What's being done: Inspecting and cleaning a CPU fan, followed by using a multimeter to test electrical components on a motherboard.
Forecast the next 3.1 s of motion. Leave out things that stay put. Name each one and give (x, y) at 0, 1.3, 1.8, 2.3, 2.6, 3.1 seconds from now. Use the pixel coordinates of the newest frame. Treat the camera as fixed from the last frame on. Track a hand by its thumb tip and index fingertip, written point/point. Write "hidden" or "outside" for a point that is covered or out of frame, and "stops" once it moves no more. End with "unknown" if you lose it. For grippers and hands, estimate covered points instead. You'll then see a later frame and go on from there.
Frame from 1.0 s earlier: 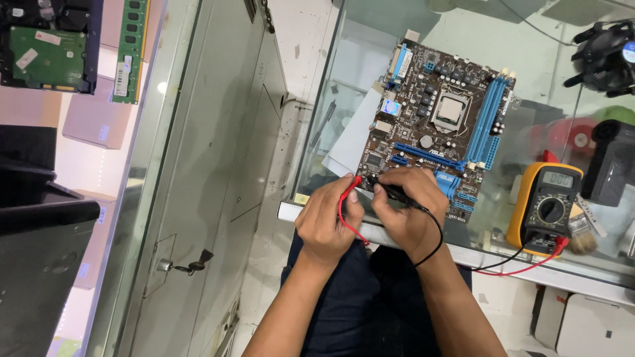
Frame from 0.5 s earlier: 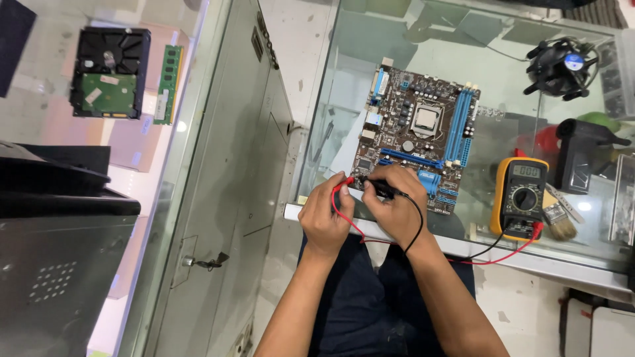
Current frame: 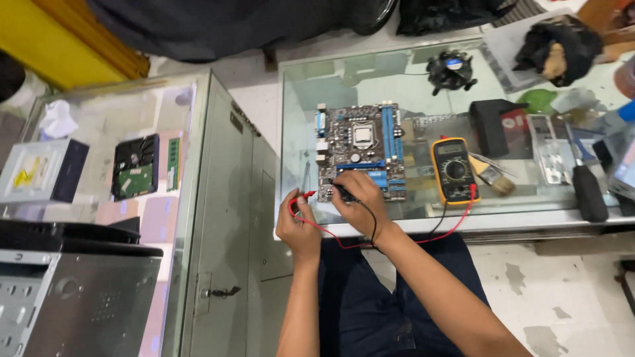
red multimeter probe: (307, 195) (321, 194) (331, 191) stops
black multimeter probe: (343, 192) (457, 208) (401, 166) (395, 170) stops
left hand: (297, 198)/(295, 191) (306, 200)/(307, 193) (321, 198)/(321, 191) (331, 190)/(331, 185) stops
right hand: (331, 186)/(332, 183) (449, 205)/(441, 196) (386, 173)/(391, 156) (381, 166)/(384, 162) stops

